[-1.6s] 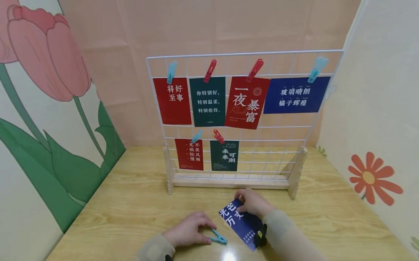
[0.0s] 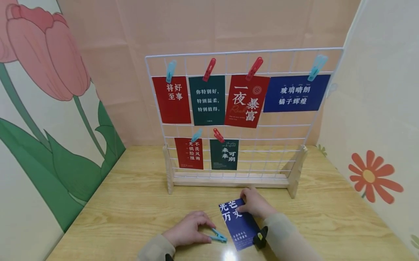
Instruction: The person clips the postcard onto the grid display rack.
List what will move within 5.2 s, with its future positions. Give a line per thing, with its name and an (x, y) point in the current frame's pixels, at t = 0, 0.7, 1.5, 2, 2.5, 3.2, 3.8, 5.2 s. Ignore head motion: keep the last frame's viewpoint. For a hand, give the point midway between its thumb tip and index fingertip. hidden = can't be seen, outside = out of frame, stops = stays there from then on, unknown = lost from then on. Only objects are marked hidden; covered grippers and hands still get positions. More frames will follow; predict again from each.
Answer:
dark blue postcard with white text 光芒万丈: (240, 224) (239, 224) (241, 220) (244, 214) (244, 210) (247, 204) (254, 193) (263, 170)
light blue clothespin: (219, 236) (218, 237) (217, 229) (217, 212) (218, 205) (224, 194) (232, 180) (249, 155)
left hand: (222, 235) (222, 236) (220, 227) (219, 211) (220, 203) (227, 192) (235, 178) (253, 153)
right hand: (246, 204) (247, 204) (254, 196) (259, 190) (260, 187) (264, 181) (274, 174) (286, 154)

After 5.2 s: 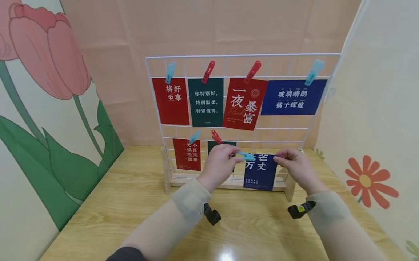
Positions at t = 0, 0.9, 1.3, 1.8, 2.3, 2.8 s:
dark blue postcard with white text 光芒万丈: (260, 172) (265, 160) stops
light blue clothespin: (246, 157) (258, 147) (260, 144) (263, 140) stops
left hand: (250, 155) (264, 146) (266, 143) (270, 140) stops
right hand: (283, 156) (288, 146) stops

